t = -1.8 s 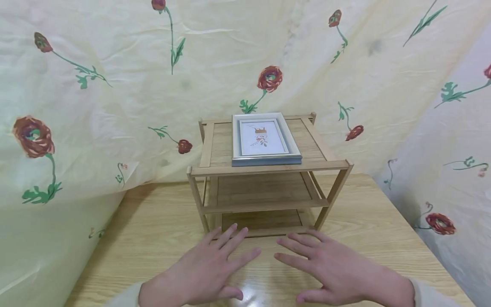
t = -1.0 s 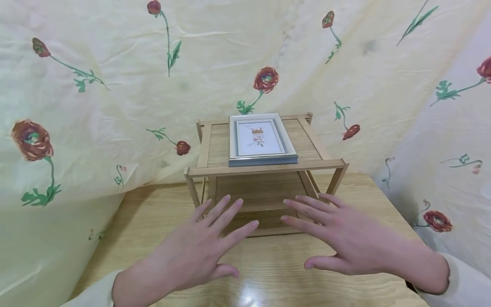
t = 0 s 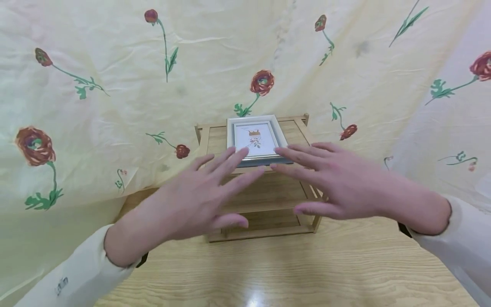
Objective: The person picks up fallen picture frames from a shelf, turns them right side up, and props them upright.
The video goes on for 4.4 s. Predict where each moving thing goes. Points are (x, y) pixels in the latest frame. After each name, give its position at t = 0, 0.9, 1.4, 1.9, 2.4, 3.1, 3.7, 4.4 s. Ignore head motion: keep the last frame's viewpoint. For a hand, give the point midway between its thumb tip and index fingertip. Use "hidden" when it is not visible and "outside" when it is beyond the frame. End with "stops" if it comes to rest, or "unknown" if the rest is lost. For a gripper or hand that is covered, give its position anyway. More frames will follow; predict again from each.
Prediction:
left hand: (264, 197) (249, 127) (244, 108) (239, 93) (238, 105) (247, 122) (241, 124) (237, 127)
right hand: (291, 189) (270, 121) (268, 107) (269, 100) (274, 104) (273, 114) (278, 124) (279, 125)

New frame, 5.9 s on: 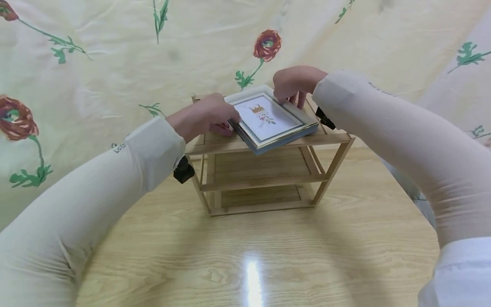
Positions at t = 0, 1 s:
left hand: (245, 118) (235, 85)
right hand: (289, 99) (294, 80)

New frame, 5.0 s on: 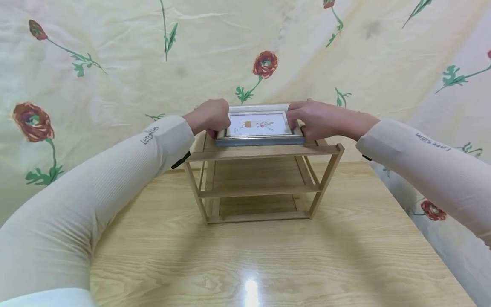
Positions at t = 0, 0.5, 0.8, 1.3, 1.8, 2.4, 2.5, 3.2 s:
left hand: (231, 124) (235, 113) (247, 103) (268, 101) (269, 111) (266, 113) stops
right hand: (308, 129) (298, 115) (284, 124) (262, 146) (256, 149) (262, 140) (263, 140) (260, 144)

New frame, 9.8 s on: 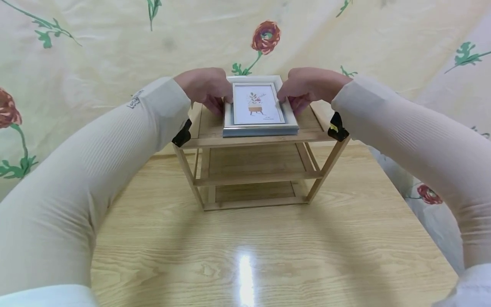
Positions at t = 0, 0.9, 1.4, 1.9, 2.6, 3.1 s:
white and blue picture frame: (257, 104) (258, 77) (260, 66) (264, 69) stops
left hand: (238, 100) (232, 67) (233, 58) (234, 68) stops
right hand: (290, 99) (295, 68) (303, 55) (310, 64) (311, 67) (310, 61)

